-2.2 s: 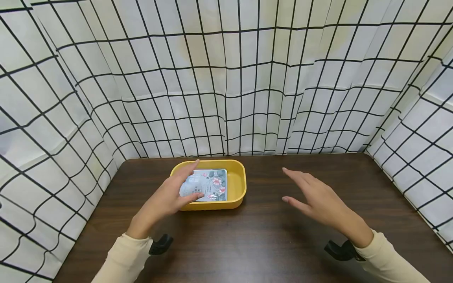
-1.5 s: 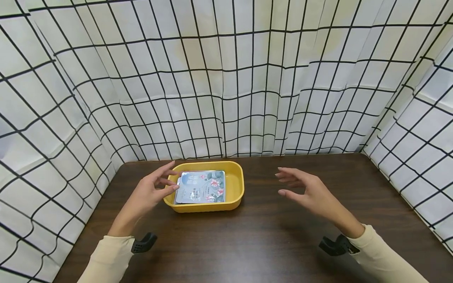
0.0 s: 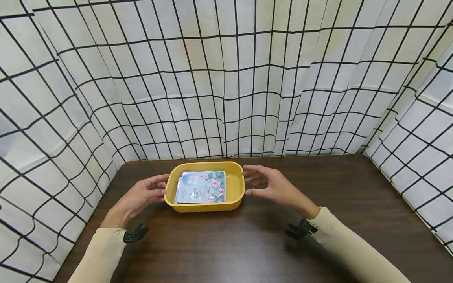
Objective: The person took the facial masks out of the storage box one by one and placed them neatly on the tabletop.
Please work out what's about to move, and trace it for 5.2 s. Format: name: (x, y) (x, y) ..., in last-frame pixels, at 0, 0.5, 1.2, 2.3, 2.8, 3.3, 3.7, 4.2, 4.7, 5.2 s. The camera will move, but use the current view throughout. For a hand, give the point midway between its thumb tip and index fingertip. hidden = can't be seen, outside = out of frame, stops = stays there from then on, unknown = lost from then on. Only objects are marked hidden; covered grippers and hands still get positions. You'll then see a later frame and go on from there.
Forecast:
right hand: (235, 180) (220, 175) (209, 173) (201, 177) (200, 179) (198, 180) (198, 183) (196, 183) (198, 176) (204, 170)

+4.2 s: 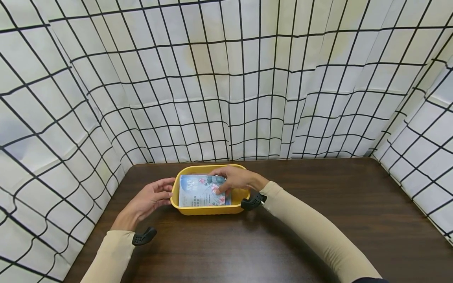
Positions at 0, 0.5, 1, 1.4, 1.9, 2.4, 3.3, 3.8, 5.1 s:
blue floral facial mask packet: (203, 190) (203, 187) (207, 183) (212, 176) (225, 173) (247, 169) (279, 170) (280, 175) (275, 184)
right hand: (202, 186) (204, 179) (210, 172) (215, 166) (229, 163) (251, 160) (280, 160) (283, 164) (280, 171)

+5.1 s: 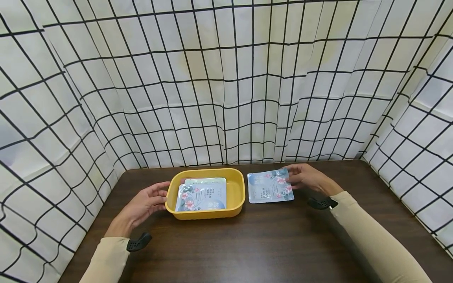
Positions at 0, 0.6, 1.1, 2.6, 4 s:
right hand: (274, 174) (273, 172) (275, 171) (233, 164) (203, 181)

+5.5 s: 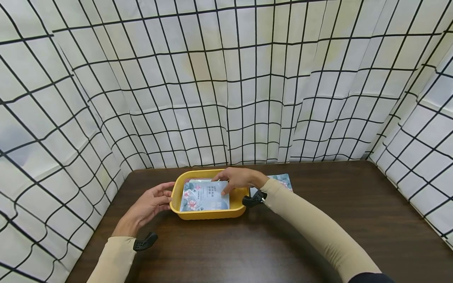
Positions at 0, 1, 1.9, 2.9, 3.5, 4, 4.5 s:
blue floral facial mask packet: (205, 196) (206, 193) (218, 178) (252, 173) (280, 175) (297, 179) (310, 182)
right hand: (208, 188) (207, 184) (221, 168) (255, 164) (281, 165) (298, 169) (311, 173)

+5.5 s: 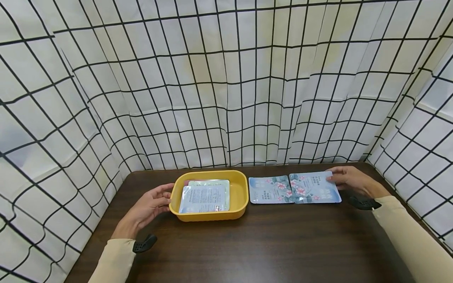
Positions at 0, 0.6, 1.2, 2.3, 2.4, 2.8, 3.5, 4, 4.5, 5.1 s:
right hand: (316, 175) (314, 174) (314, 172) (284, 165) (280, 165) (265, 164) (239, 166) (225, 170) (216, 173) (207, 178)

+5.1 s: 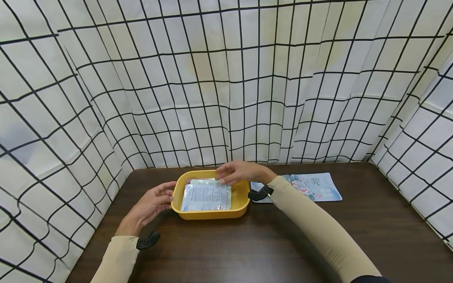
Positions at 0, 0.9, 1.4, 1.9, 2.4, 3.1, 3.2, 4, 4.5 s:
pale blue mask packet with text and barcode: (205, 197) (205, 197) (204, 196) (203, 196) (202, 193) (210, 185) (212, 183) (231, 182) (247, 187)
right hand: (209, 177) (205, 183) (205, 187) (205, 191) (204, 185) (213, 173) (215, 172) (235, 171) (251, 175)

